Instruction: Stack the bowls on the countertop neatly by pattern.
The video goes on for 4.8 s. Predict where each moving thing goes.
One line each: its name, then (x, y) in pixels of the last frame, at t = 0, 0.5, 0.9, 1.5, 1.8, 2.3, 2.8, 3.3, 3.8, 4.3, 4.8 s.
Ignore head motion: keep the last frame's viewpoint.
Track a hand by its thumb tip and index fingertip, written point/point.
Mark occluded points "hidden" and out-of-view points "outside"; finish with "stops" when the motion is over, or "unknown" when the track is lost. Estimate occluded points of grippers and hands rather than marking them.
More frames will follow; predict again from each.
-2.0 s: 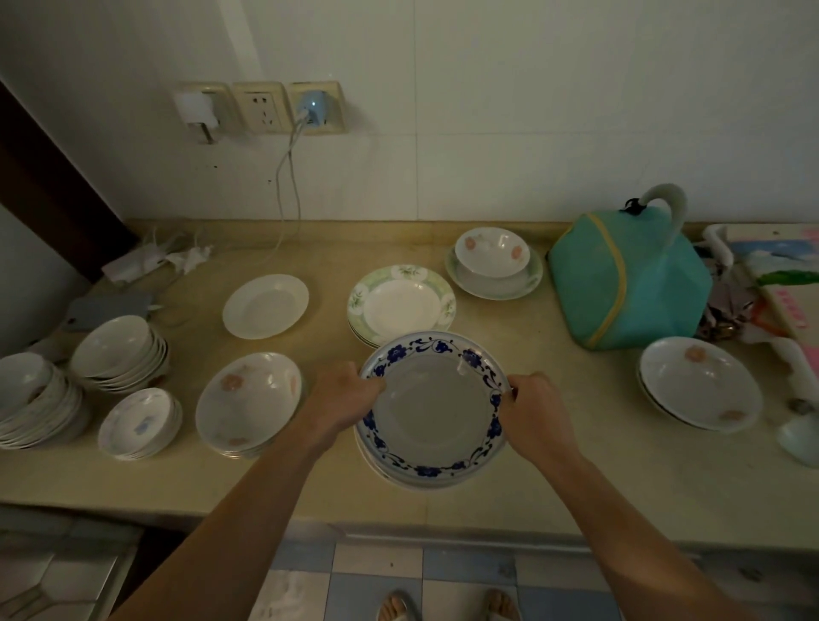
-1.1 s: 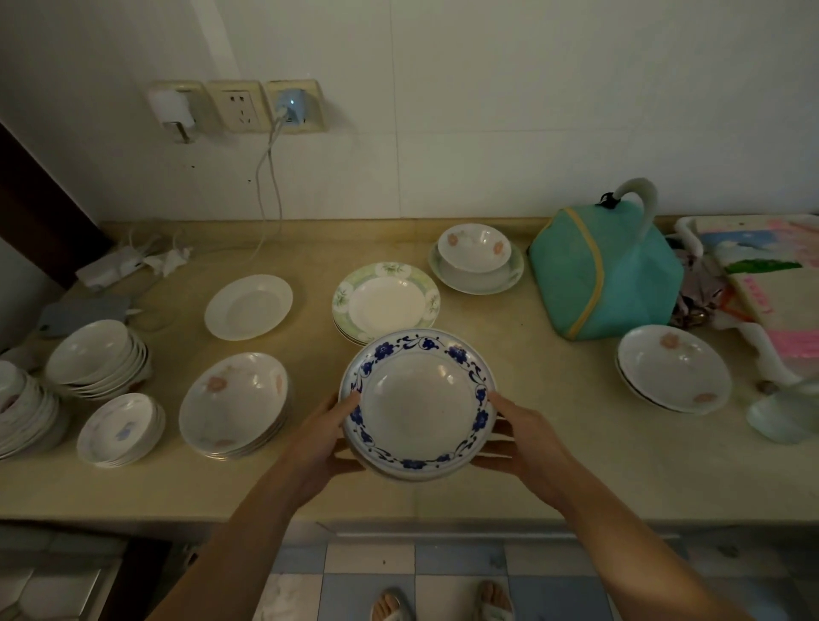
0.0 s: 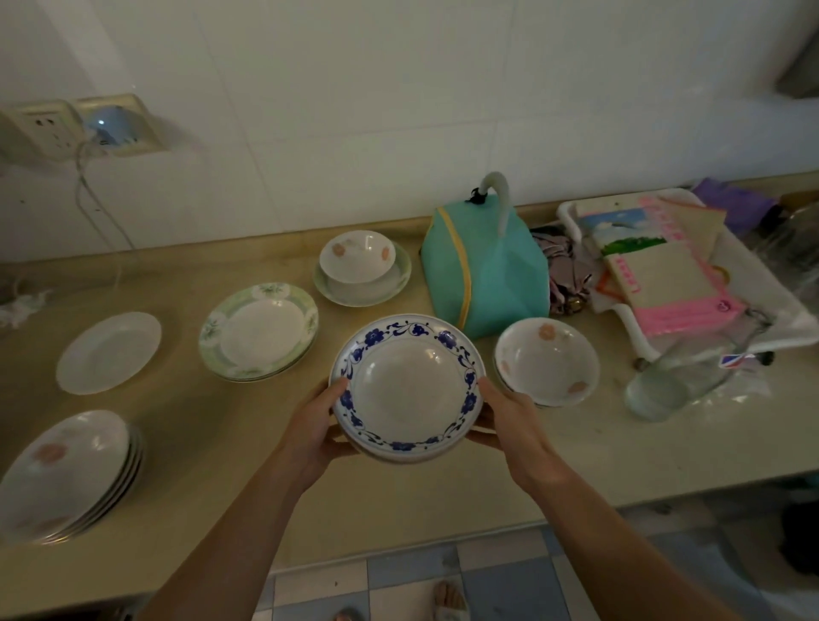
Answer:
stack of blue-patterned large bowls: (408, 387) (397, 373) stops
white bowl with pink flowers: (548, 361) (548, 361) (548, 361) (545, 361) (557, 330) (368, 295) (190, 435) (218, 469) (206, 475) (189, 444) (179, 446)
left hand: (349, 381)/(361, 377) (346, 357)/(330, 348) (494, 346)/(497, 340) (512, 368)/(506, 359) (510, 343)/(504, 314) (321, 324)/(306, 300) (121, 473)/(131, 439) (164, 491)/(174, 468) (158, 479)/(170, 461) (124, 451)/(143, 448) (119, 487)/(126, 452)
right hand: (481, 379)/(455, 390) (492, 387)/(475, 397) (604, 366)/(606, 362) (591, 372)/(582, 357) (599, 351)/(591, 334) (430, 298)/(413, 295) (262, 426)/(244, 416) (278, 468)/(266, 451) (268, 455)/(261, 452) (270, 421)/(259, 435) (261, 415)/(244, 427)

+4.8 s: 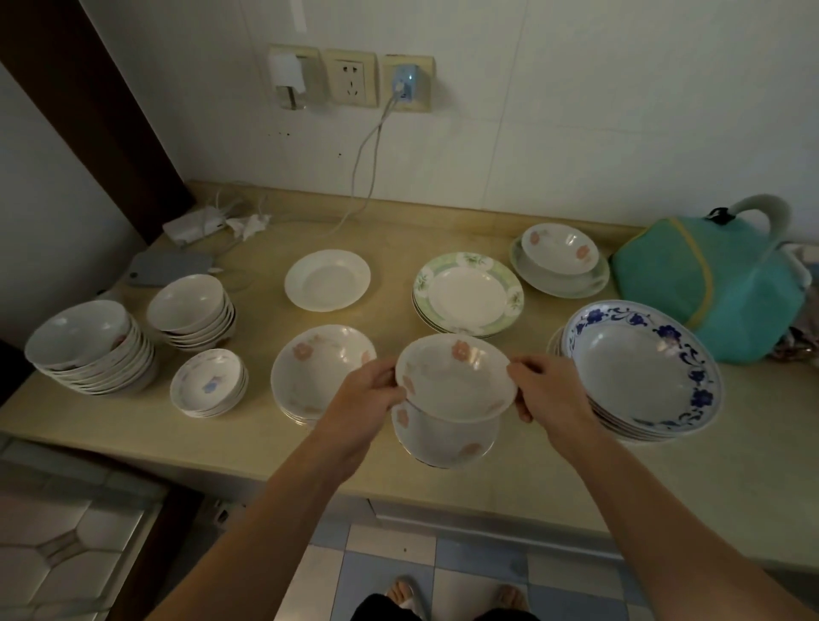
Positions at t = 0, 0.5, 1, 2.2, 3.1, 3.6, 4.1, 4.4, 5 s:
white bowl with pink flowers: (456, 376) (450, 410) (453, 407) (321, 357) (324, 365) (319, 352) (312, 341) stops
left hand: (406, 396)/(426, 368) (417, 424)/(418, 394) (412, 412)/(406, 392) (285, 370)/(284, 361) (290, 373)/(277, 368) (285, 365)/(293, 358) (268, 317)/(263, 320) (368, 247)/(369, 236) (433, 302)/(418, 292)
right hand: (514, 371)/(499, 377) (496, 398)/(481, 389) (493, 395)/(480, 396) (374, 336)/(371, 355) (370, 361)/(372, 367) (356, 358)/(353, 364) (366, 345)/(366, 358) (445, 293)/(438, 284) (609, 253)/(603, 256)

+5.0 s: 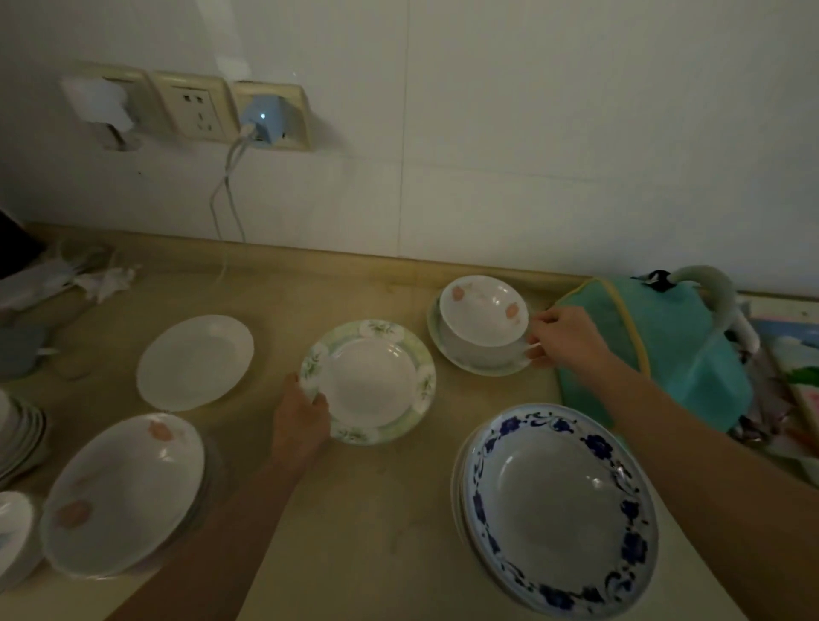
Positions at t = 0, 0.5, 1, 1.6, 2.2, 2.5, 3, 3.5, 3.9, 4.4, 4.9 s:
small white bowl with pink flowers: (484, 311) (483, 310) (461, 276) (398, 305) (256, 337) (149, 406) (117, 475) (144, 483) (145, 482) (119, 491) (119, 491)
left hand: (319, 398)/(306, 380) (314, 396)/(318, 371) (341, 319)/(333, 307) (361, 334)/(366, 326) (216, 381)/(231, 371) (83, 460)/(98, 440) (29, 531)/(24, 540) (73, 534)/(31, 552) (63, 516)/(18, 521) (240, 378)/(228, 362) (338, 404)/(296, 375)
right hand: (534, 328)/(528, 329) (516, 333)/(513, 324) (496, 301)/(486, 293) (451, 288)/(437, 287) (418, 311)/(404, 312) (225, 373)/(222, 354) (170, 449)/(180, 457) (190, 464)/(186, 463) (180, 457)/(191, 432) (352, 346)/(342, 362) (534, 334)/(538, 342)

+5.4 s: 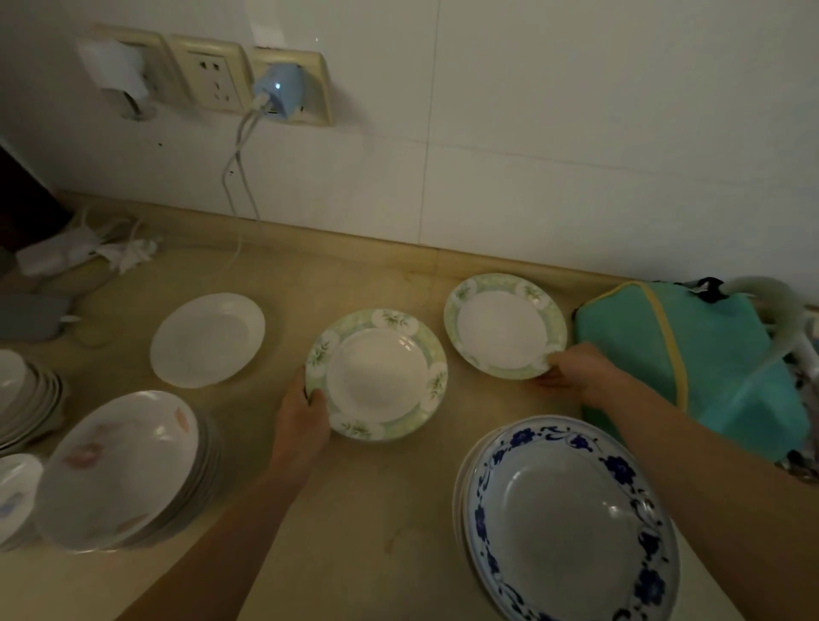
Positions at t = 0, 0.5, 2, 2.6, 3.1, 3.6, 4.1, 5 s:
green-rimmed plate: (505, 325) (505, 303) (382, 368) (384, 372) (366, 434) (362, 457) (419, 465) (419, 465)
stack of green-rimmed plates: (376, 374) (376, 375) (382, 432) (387, 437) (374, 507) (360, 537) (330, 538) (330, 538)
small plain white plate: (207, 339) (207, 339) (207, 339) (207, 339) (207, 339) (207, 339) (205, 339) (314, 358)
left hand: (316, 395)/(320, 366) (315, 393)/(319, 364) (318, 382)/(296, 355) (320, 392)/(323, 370) (293, 460)/(303, 435) (264, 479)/(232, 515) (164, 320)/(146, 306) (239, 343)/(248, 333)
right hand: (546, 369)/(540, 365) (541, 352)/(536, 342) (441, 355)/(443, 349) (426, 339)/(419, 348) (413, 408)/(407, 402) (405, 416)/(401, 414) (399, 417)/(415, 397) (405, 438)/(426, 425)

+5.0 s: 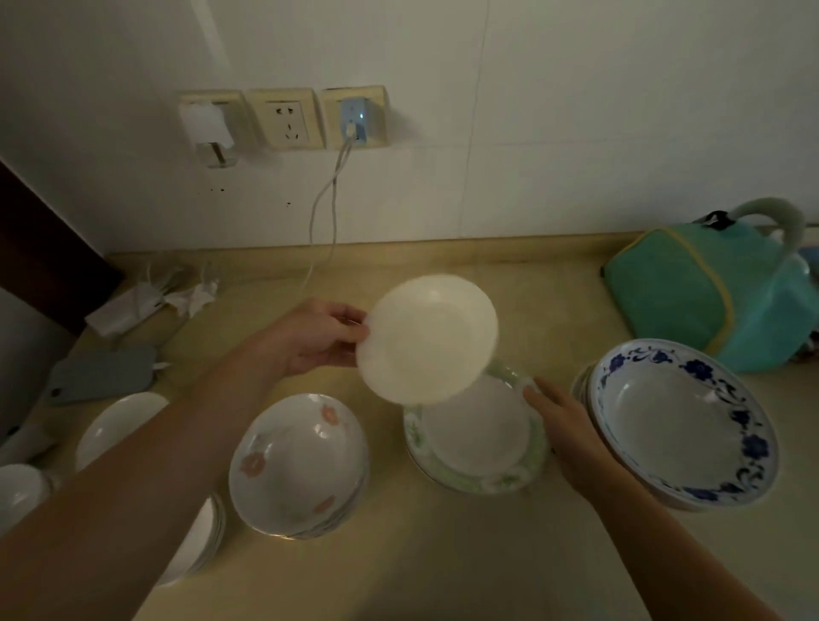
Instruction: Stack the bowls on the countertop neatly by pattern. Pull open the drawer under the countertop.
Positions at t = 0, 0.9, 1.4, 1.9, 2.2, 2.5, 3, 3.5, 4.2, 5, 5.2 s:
small plain white plate: (427, 338) (473, 419) (478, 426) stops
gray drawer with wire rack: hidden hidden hidden (575, 576) (575, 576) (575, 576) (575, 576) (575, 576) (602, 583) outside outside
left hand: (366, 336)/(370, 327) (422, 389)/(410, 372) (423, 422)/(406, 409) (448, 486)/(431, 483) (570, 583)/(534, 544) (623, 591)/(564, 526) (641, 583)/(567, 510) (636, 583)/(565, 511) (638, 584)/(563, 510) outside outside
right hand: (523, 387)/(527, 378) (531, 426)/(526, 406) (543, 425)/(530, 421) (602, 539)/(579, 545) outside (744, 617)/(730, 614) outside/(774, 585) outside/(742, 586) outside/(784, 617) outside outside

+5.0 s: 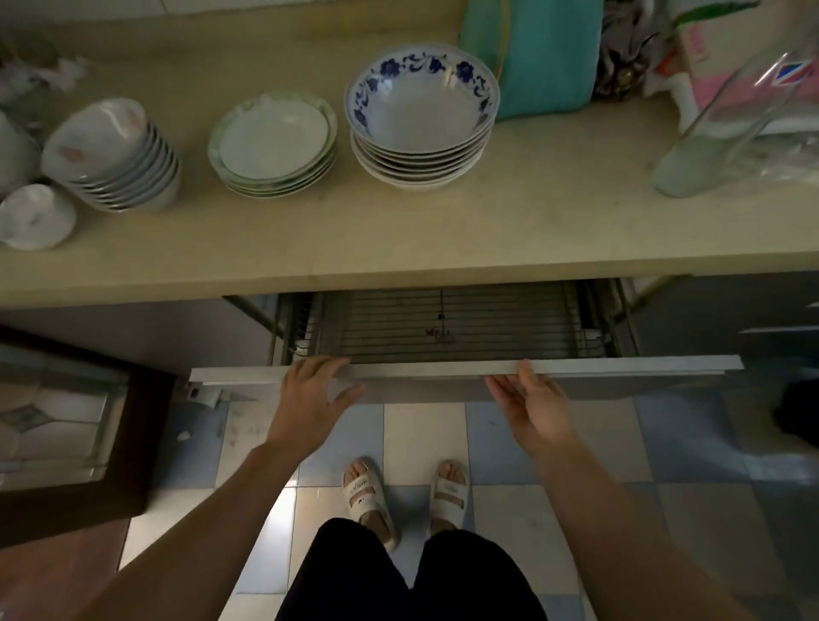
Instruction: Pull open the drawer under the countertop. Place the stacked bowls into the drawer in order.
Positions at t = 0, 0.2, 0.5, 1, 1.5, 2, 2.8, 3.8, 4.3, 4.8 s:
stack of blue-patterned large bowls: (422, 110) (422, 110) (422, 110) (422, 110) (422, 110) (422, 110) (421, 110) (459, 163) stops
gray drawer with wire rack: (448, 365) (450, 375) (452, 401) (453, 412) stops
left hand: (359, 386)/(345, 361) (353, 397)/(345, 377) (350, 440)/(345, 426) (343, 471)/(342, 455) (350, 460)/(343, 465) (350, 236)/(357, 257) (366, 116)/(369, 134) (392, 160)/(406, 171) (386, 136)/(414, 137) (390, 132)/(416, 137)
right hand: (517, 363)/(506, 357) (519, 378)/(507, 373) (527, 422)/(515, 415) (530, 460)/(519, 455) (537, 470)/(531, 473) (515, 226)/(511, 224) (475, 68)/(460, 88) (533, 154)/(508, 163) (530, 118)/(495, 128) (526, 138)/(510, 138)

